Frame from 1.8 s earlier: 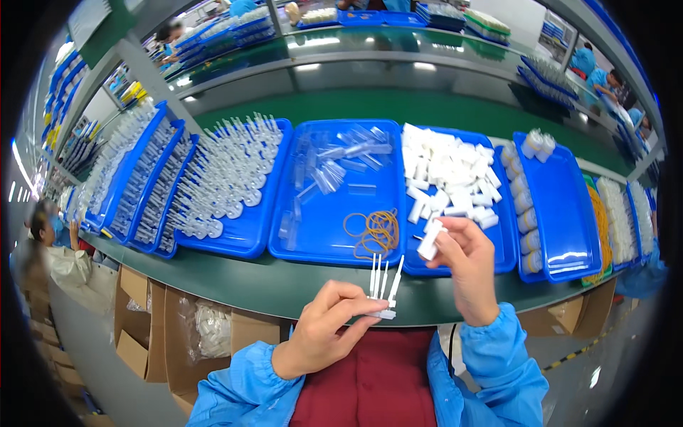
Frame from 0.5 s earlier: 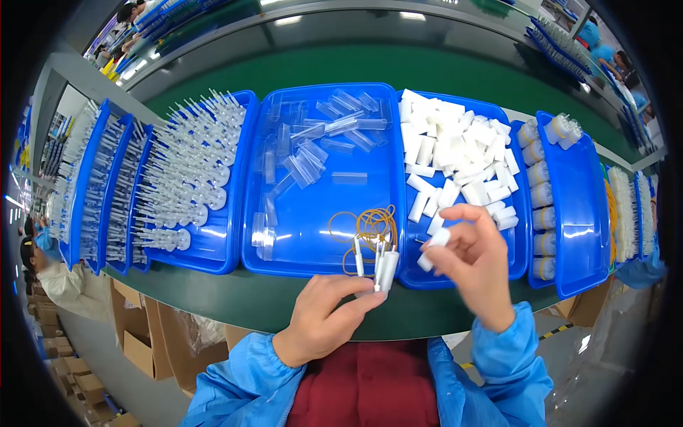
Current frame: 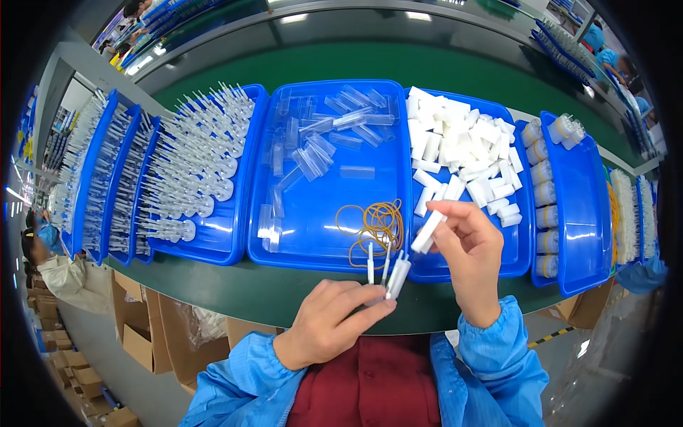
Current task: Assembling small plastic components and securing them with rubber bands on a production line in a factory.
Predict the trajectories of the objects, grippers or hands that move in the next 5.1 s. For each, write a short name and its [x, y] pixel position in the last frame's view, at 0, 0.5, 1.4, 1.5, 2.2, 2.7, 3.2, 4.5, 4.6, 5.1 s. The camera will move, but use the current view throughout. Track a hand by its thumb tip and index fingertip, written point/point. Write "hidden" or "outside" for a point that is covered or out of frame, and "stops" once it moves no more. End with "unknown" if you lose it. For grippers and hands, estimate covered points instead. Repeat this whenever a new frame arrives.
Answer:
white plastic pronged base: [384, 290] [383, 293] [369, 275] [368, 275] [384, 290] [379, 291] [386, 291] [382, 281] [381, 281] [391, 290]
white plastic sleeve: [427, 232] [389, 277] hidden hidden hidden hidden hidden hidden hidden hidden
white plastic sleeve: hidden hidden [445, 228] [449, 226] [407, 238] [384, 279] hidden hidden hidden hidden
white plastic sleeve: hidden hidden hidden hidden hidden hidden hidden [413, 233] [398, 249] [403, 258]
left hand: [367, 313]/[389, 300] [364, 313]/[388, 300] [362, 294]/[372, 287] [363, 296]/[375, 289] [368, 316]/[393, 306] [364, 308]/[377, 297] [371, 307]/[376, 299] [370, 315]/[388, 297] [366, 315]/[390, 299] [366, 314]/[392, 307]
right hand: [434, 226]/[430, 204] [400, 266]/[396, 252] [458, 230]/[454, 220] [442, 236]/[447, 221] [418, 235]/[420, 216] [402, 274]/[392, 262] [401, 269]/[396, 255] [418, 232]/[422, 216] [406, 245]/[408, 229] [410, 247]/[400, 239]

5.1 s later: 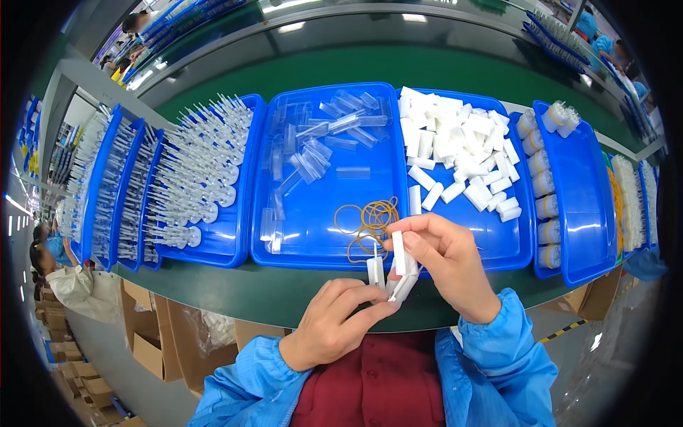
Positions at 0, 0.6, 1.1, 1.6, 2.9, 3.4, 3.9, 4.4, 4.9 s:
white plastic pronged base: [391, 286] [393, 285] [382, 282] [379, 282] [383, 270] [384, 273] [390, 282] [379, 277] [390, 273]
white plastic sleeve: [399, 253] [399, 253] [384, 273] hidden hidden hidden hidden hidden hidden
white plastic sleeve: hidden hidden hidden hidden hidden [416, 239] [403, 233] [384, 273] hidden
left hand: [367, 311]/[392, 303] [370, 311]/[397, 303] [369, 300]/[382, 291] [363, 298]/[366, 288] [370, 302]/[378, 287] [371, 306]/[385, 290] [373, 316]/[396, 298] [365, 308]/[383, 294] [383, 300]/[378, 259]
right hand: [405, 242]/[396, 235] [409, 240]/[403, 231] [394, 272]/[388, 253] [399, 270]/[387, 244] [385, 289]/[377, 251] [419, 241]/[408, 210] [424, 229]/[409, 211] [398, 266]/[381, 256] [409, 267]/[403, 255]

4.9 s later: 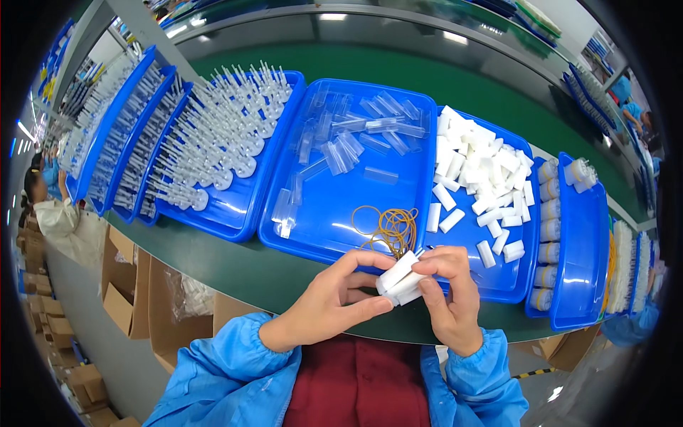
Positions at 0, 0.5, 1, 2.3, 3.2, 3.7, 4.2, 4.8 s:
white plastic pronged base: [399, 282] [395, 286] [363, 264] [360, 278] [356, 277] [360, 279] [355, 277] [369, 274]
clear plastic sleeve: [381, 176] [381, 176] [381, 176] [397, 251] [396, 263] [400, 269] [391, 282] [393, 270]
left hand: [387, 307]/[390, 266] [389, 307]/[395, 267] [355, 280]/[363, 249] [363, 293]/[365, 270] [356, 285]/[354, 263] [359, 289]/[359, 267] [355, 284]/[360, 265] [352, 292]/[360, 265]
right hand: [419, 280]/[417, 267] [410, 293]/[413, 283] [416, 204]/[405, 190] [377, 260]/[403, 247] [376, 263]/[404, 251] [380, 268]/[409, 257] [371, 277]/[402, 265] [401, 273]/[415, 258]

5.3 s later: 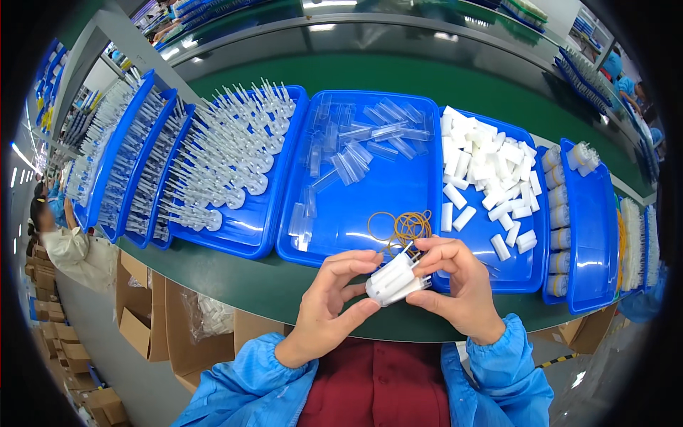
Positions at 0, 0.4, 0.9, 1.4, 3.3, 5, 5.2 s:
white plastic pronged base: [392, 282] [362, 267] [350, 268] [368, 272] [385, 278] [368, 274] [371, 279]
clear plastic sleeve: hidden hidden [394, 184] [403, 245] [393, 288] hidden hidden
clear plastic sleeve: hidden hidden hidden hidden hidden [409, 263] [409, 278]
left hand: [376, 301]/[368, 271] [356, 291]/[359, 260] [343, 287]/[346, 259] [362, 290]/[368, 265] [376, 303]/[382, 275] [366, 291]/[370, 267] [368, 292]/[373, 274]
right hand: [409, 297]/[419, 265] [399, 257]/[394, 240] [404, 194]/[402, 177] [388, 255]/[407, 220] [391, 302]/[400, 273] [396, 272]/[413, 245] [394, 284]/[415, 260]

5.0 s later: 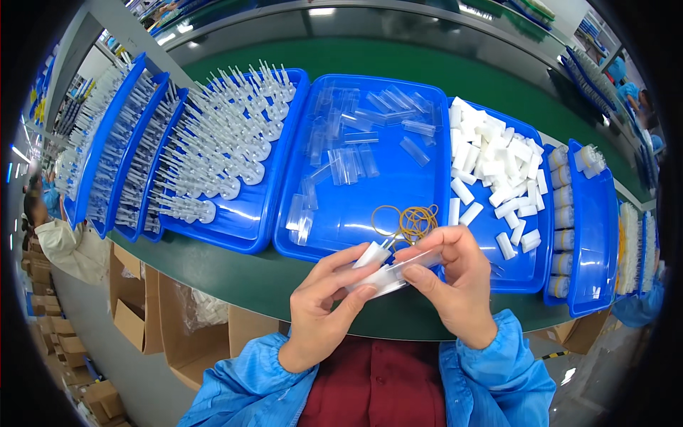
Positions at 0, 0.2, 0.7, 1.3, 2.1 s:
white plastic pronged base: [372, 272] [375, 277] [376, 274] [391, 282] [368, 275]
clear plastic sleeve: [417, 263] [416, 278] [409, 270] [402, 286] hidden
left hand: [370, 290]/[374, 265] [371, 291]/[377, 272] [376, 291]/[377, 267] [372, 307]/[366, 280] [365, 295]/[367, 258]
right hand: [404, 272]/[421, 243] [400, 284]/[423, 260] [405, 278]/[415, 251] [400, 288]/[414, 257] [382, 296]/[382, 272]

